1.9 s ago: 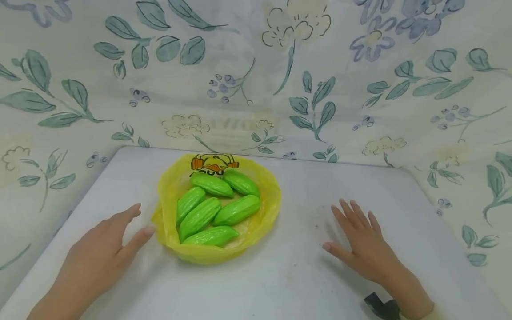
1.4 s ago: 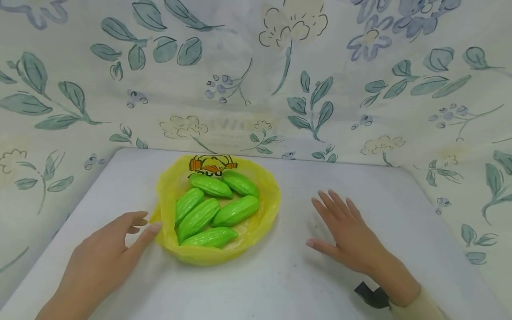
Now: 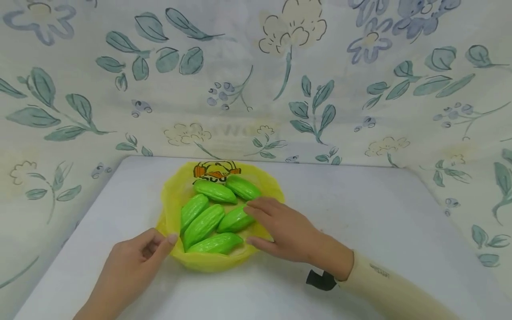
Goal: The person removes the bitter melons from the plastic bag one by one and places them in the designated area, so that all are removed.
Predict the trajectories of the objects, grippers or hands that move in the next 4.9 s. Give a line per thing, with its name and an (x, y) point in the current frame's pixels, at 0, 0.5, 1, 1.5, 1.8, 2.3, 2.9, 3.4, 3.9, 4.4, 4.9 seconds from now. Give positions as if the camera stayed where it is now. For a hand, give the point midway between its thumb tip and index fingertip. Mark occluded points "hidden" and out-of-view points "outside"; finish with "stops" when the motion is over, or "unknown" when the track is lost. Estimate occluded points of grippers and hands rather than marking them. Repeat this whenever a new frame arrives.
green bitter melon: (215, 244) (215, 244) (215, 244) (209, 245) (209, 245) (209, 246) (214, 245) (220, 238) (232, 227) (251, 214) (279, 204)
right hand: (234, 223) (222, 231) (218, 239) (215, 243) (216, 243) (216, 243) (218, 243) (225, 236) (236, 228) (253, 224) (278, 214)

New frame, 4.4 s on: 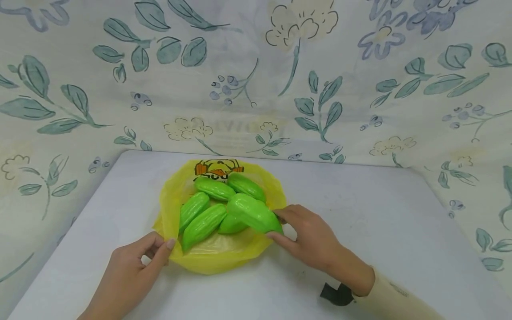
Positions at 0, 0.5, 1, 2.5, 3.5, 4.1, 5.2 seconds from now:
green bitter melon: (254, 214) (283, 204) (298, 195) (313, 200) (308, 198) (303, 200) (303, 200)
right hand: (256, 224) (281, 214) (295, 210) (306, 214) (306, 211) (305, 213) (281, 202)

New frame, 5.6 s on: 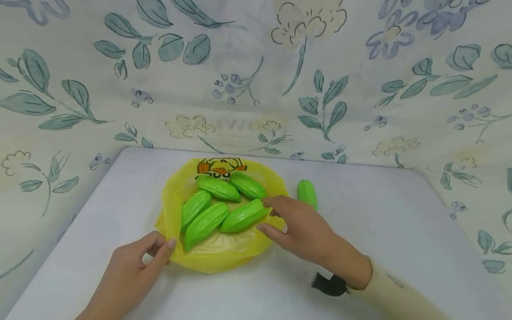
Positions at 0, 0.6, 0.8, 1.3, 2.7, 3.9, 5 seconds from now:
right hand: (248, 214) (214, 226) (214, 231) (213, 232) (238, 236) (237, 234) (240, 218)

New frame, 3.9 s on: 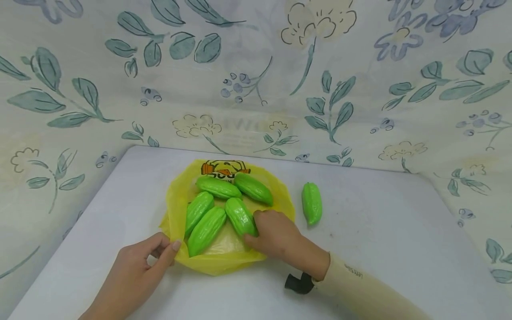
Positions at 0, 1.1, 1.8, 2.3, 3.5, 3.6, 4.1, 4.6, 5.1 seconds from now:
green bitter melon: (242, 219) (248, 205) (276, 206) (293, 203) (334, 198) (335, 198) (334, 203) stops
right hand: (239, 233) (243, 217) (269, 218) (286, 217) (323, 208) (324, 208) (324, 210) stops

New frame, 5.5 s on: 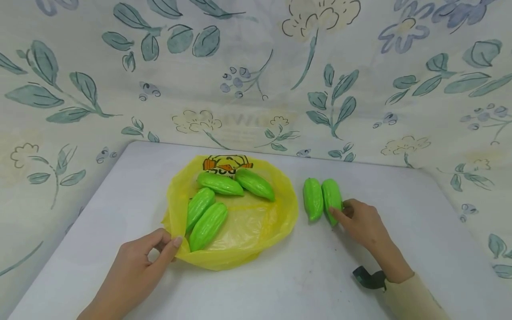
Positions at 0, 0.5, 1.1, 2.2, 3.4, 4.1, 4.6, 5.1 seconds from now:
right hand: (322, 207) (320, 206) (323, 203) (323, 200) (303, 192) (257, 198) (244, 194) (243, 192)

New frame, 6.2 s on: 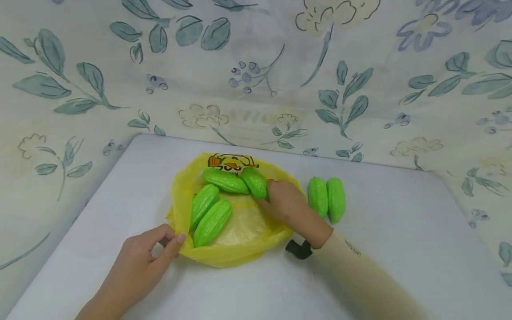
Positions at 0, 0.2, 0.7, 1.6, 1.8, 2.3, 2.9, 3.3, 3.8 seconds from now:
green bitter melon: (255, 183) (256, 184) (255, 187) (253, 194) (254, 196) (253, 195) (252, 194) (260, 197) (282, 199)
right hand: (251, 196) (252, 198) (253, 201) (251, 208) (251, 207) (250, 208) (250, 208) (257, 212) (278, 210)

